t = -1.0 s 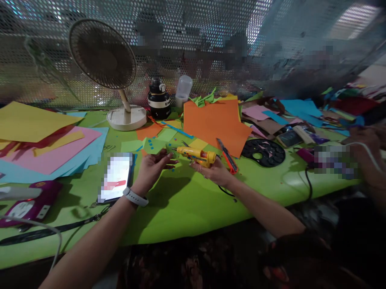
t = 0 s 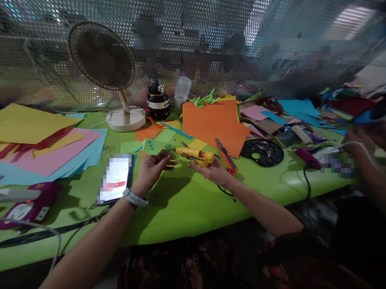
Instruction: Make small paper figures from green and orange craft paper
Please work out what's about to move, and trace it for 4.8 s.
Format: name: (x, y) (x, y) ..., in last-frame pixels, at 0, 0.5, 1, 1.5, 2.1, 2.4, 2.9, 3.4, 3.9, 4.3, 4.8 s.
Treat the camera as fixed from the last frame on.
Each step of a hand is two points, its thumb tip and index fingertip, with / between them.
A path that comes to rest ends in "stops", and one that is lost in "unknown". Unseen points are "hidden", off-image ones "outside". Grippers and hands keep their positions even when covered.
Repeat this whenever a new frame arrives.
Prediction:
yellow hot glue gun: (197, 155) (196, 156) (196, 156) (197, 156) (235, 155) (250, 160) stops
green paper figure with blue dots: (160, 147) (160, 147) (160, 147) (161, 148) (158, 146) (153, 144) (154, 145) (152, 144) (152, 144) (158, 148) (163, 149)
left hand: (175, 156)/(174, 159) (175, 157)/(174, 159) (176, 156)/(174, 160) (175, 157)/(174, 159) (171, 154)/(169, 156) (168, 151)/(165, 153) (167, 151)/(166, 153) (165, 150)/(163, 152) (166, 150)/(164, 152) (170, 154)/(168, 155) (177, 157)/(176, 158)
right hand: (189, 168)/(186, 159) (188, 169)/(187, 160) (189, 168)/(186, 160) (189, 169)/(186, 159) (236, 161)/(236, 153) (249, 166)/(252, 152) (251, 163)/(248, 150) (180, 174)/(172, 160) (178, 172)/(170, 160) (188, 155)/(177, 145) (181, 164)/(171, 149)

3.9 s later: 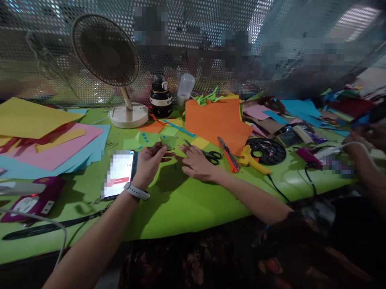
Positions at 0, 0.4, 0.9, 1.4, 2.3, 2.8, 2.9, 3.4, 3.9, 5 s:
green paper figure with blue dots: (156, 140) (162, 144) (167, 146) (166, 146) (172, 147) (172, 148) stops
left hand: (171, 146)/(168, 148) (174, 150)/(172, 152) (181, 154)/(180, 155) (181, 154)/(181, 155) (182, 157)/(182, 159) (181, 155)/(181, 150) (180, 156)/(180, 151) stops
right hand: (181, 169)/(173, 157) (192, 152)/(181, 142) (185, 161)/(175, 146) (184, 163)/(175, 146) (187, 152)/(185, 137) (187, 154)/(185, 140) (187, 154)/(185, 139) (187, 154)/(185, 138) (186, 154)/(184, 140) (191, 149)/(188, 137)

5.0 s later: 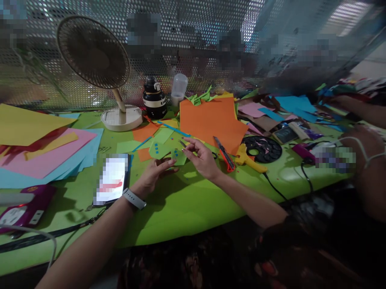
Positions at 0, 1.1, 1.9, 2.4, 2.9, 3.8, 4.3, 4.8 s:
yellow hot glue gun: (246, 158) (246, 158) (244, 157) (244, 156) (249, 139) (198, 141) (191, 147) (191, 146)
green paper figure with blue dots: (168, 150) (172, 141) (159, 146) (162, 145) (157, 144) (150, 141) stops
left hand: (174, 161)/(175, 153) (173, 158)/(172, 169) (172, 155)/(172, 160) (174, 156)/(173, 160) (171, 154)/(170, 157) (164, 150)/(162, 155) stops
right hand: (184, 151)/(182, 139) (190, 144)/(188, 136) (220, 147)/(216, 136) (250, 167)/(248, 150) (242, 149)/(242, 141) (193, 158)/(192, 151) (185, 156)/(187, 156) (184, 156)/(186, 154)

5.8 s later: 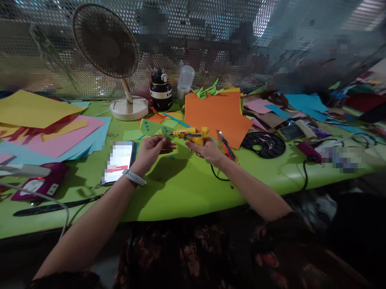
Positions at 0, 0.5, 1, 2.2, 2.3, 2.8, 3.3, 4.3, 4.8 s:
yellow hot glue gun: (194, 134) (193, 134) (193, 135) (193, 135) (193, 134) (192, 138) (243, 148) (241, 151) (241, 151)
green paper figure with blue dots: (157, 128) (156, 128) (156, 128) (156, 128) (156, 128) (156, 127) (152, 126) (145, 126) (146, 127)
left hand: (171, 138)/(170, 143) (170, 138)/(169, 143) (171, 139)/(168, 143) (171, 139)/(169, 143) (171, 139)/(169, 143) (170, 139)/(168, 144) (167, 135)/(167, 140) (159, 131)/(160, 137) (160, 132)/(161, 136)
right hand: (186, 144)/(186, 142) (186, 143)/(186, 143) (185, 144)/(185, 142) (185, 143)/(185, 140) (185, 143)/(184, 139) (186, 146)/(187, 142) (238, 152)/(247, 138) (173, 159)/(170, 147) (169, 156)/(168, 148)

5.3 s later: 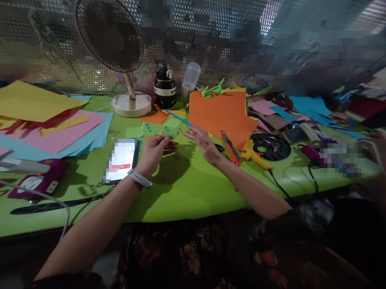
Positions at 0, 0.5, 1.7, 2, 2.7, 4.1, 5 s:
green paper figure with blue dots: (158, 130) (157, 128) (160, 130) (171, 136) (173, 137) (182, 135) (181, 135)
left hand: (172, 137)/(172, 141) (170, 135)/(171, 140) (173, 137)/(172, 142) (184, 143)/(182, 150) (186, 146)/(187, 151) (189, 148)/(186, 146) (189, 147)/(185, 147)
right hand: (193, 135)/(182, 131) (243, 147)/(249, 138) (192, 165)/(185, 152) (198, 148)/(187, 138) (187, 155)/(181, 137) (195, 144)/(196, 128) (194, 145)/(195, 129)

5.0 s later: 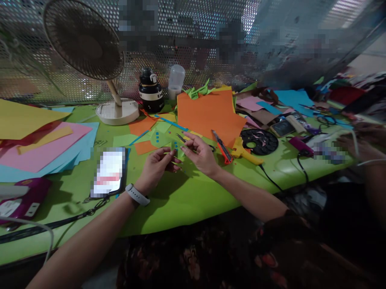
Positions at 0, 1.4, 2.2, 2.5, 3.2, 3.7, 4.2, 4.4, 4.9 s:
green paper figure with blue dots: (168, 140) (171, 137) (172, 145) (181, 144) (184, 143) (166, 110) (165, 113) stops
left hand: (177, 152)/(174, 152) (166, 146)/(167, 142) (158, 140)/(160, 136) (154, 139)/(157, 140) (144, 137)/(150, 147) (151, 140)/(156, 148) (151, 139)/(156, 151) (152, 139)/(157, 149) (158, 143)/(160, 147)
right hand: (182, 149)/(181, 132) (189, 142)/(190, 125) (187, 146)/(188, 126) (193, 137)/(192, 141) (196, 153)/(195, 154) (177, 110)/(174, 112) (176, 108)/(181, 113) (207, 105)/(207, 100) (227, 114)/(230, 113)

